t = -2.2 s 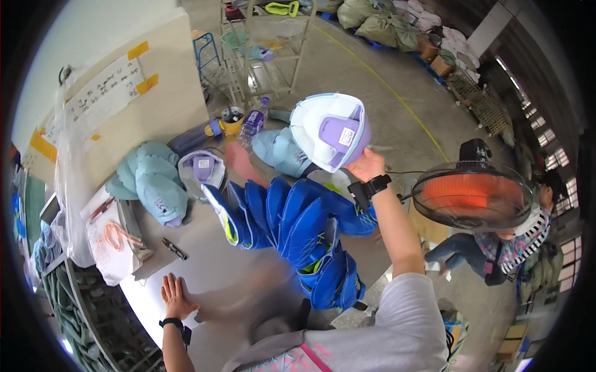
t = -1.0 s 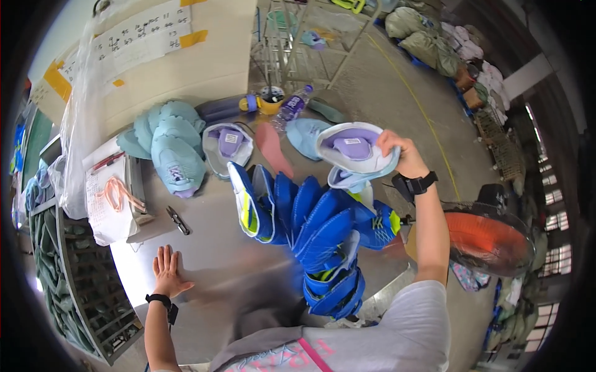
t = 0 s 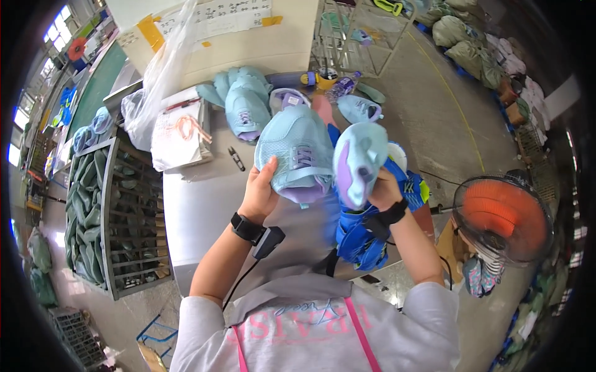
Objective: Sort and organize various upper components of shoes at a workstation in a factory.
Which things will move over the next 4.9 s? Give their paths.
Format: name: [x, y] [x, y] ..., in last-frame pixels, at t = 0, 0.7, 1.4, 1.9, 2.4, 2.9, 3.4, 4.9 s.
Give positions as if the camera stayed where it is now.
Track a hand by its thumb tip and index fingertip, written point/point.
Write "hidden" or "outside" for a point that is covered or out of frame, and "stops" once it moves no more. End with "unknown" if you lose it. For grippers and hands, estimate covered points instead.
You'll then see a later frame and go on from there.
nested light blue shoe uppers: [298, 155] [295, 191] [267, 204] [250, 213] [248, 210] [252, 208] [250, 229] [252, 210]
light blue shoe upper: [359, 109] [359, 109] [359, 109] [361, 112] [369, 111] [300, 117] [248, 189] [288, 91]
left hand: [276, 160]/[283, 148] [259, 186]/[269, 175] [253, 211]/[254, 199] [236, 222]/[240, 220] [235, 218]/[239, 215] [237, 218]/[242, 218] [244, 225]/[244, 222] [237, 220]/[243, 220]
right hand: [374, 164]/[360, 153] [329, 189]/[321, 160] [326, 120]/[329, 114] [374, 128]/[373, 125] [406, 103]/[399, 106] [338, 143]/[338, 141] [296, 200]/[294, 197] [274, 150]/[266, 130]

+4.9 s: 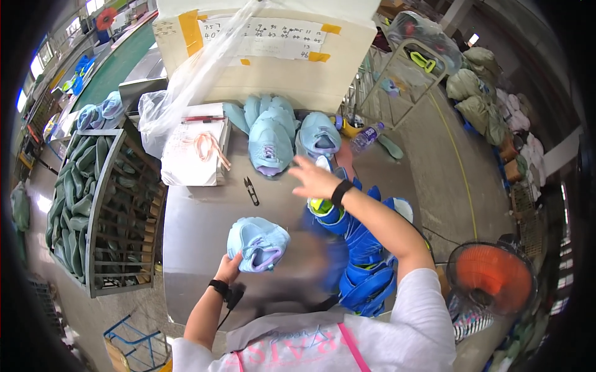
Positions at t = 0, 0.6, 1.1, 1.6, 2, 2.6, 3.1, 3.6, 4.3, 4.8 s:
nested light blue shoe uppers: [258, 244] [267, 235] [228, 236] [227, 235] [228, 233] [228, 234] [228, 235] [229, 235] [228, 234] [224, 234]
light blue shoe upper: [270, 147] [270, 147] [270, 147] [270, 149] [277, 152] [281, 167] [281, 155] [275, 137] [278, 148] [278, 148]
left hand: [241, 252]/[246, 252] [252, 250]/[264, 238] [215, 246]/[216, 243] [218, 245]/[216, 241] [219, 243]/[217, 238] [217, 243]/[215, 239] [217, 244]/[216, 241] [219, 245]/[217, 241] [218, 244]/[216, 241] [214, 243]/[213, 240]
right hand: [297, 194]/[292, 170] [294, 239]/[286, 213] [276, 170]/[284, 146] [282, 168]/[284, 161] [289, 181]/[292, 169] [291, 180]/[287, 170] [294, 180]/[294, 169] [278, 162]/[290, 149] [280, 165]/[282, 149] [248, 198]/[259, 178]

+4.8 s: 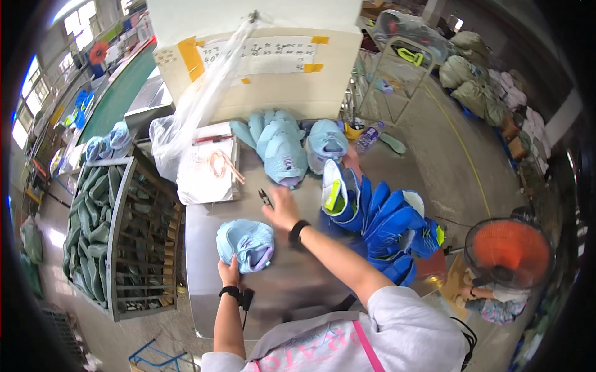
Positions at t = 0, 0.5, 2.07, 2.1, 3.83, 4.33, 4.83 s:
nested light blue shoe uppers: [245, 245] [261, 246] [317, 124] [316, 125] [325, 140] stops
left hand: [236, 255]/[234, 253] [242, 258]/[248, 246] [277, 266]/[267, 243] [277, 267]/[266, 244] [255, 235]/[260, 227] [282, 292]/[280, 284] outside
right hand: [265, 209]/[273, 188] [283, 245]/[287, 235] [327, 123]/[329, 132] [328, 124]/[331, 134] outside outside outside

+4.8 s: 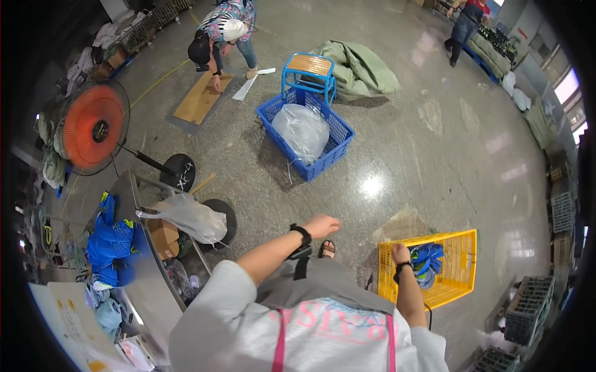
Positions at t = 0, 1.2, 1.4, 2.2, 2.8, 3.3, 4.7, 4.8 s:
bundle of royal blue and neon shoe uppers: [426, 264] [426, 264] [426, 264] [426, 264] [425, 264] [438, 272] [243, 309] [240, 304]
left hand: [337, 232]/[338, 227] [295, 269]/[303, 263] [297, 278]/[294, 271] [324, 321]/[319, 313] [331, 329]/[323, 321] [357, 310]/[354, 307] [266, 314]/[253, 315] [266, 312]/[253, 313]
right hand: [392, 248]/[394, 249] [362, 285]/[363, 282] [376, 282]/[378, 280] [420, 298]/[418, 297] [418, 277]/[416, 276] [446, 278]/[448, 278] [261, 335]/[265, 335] [252, 329]/[256, 329]

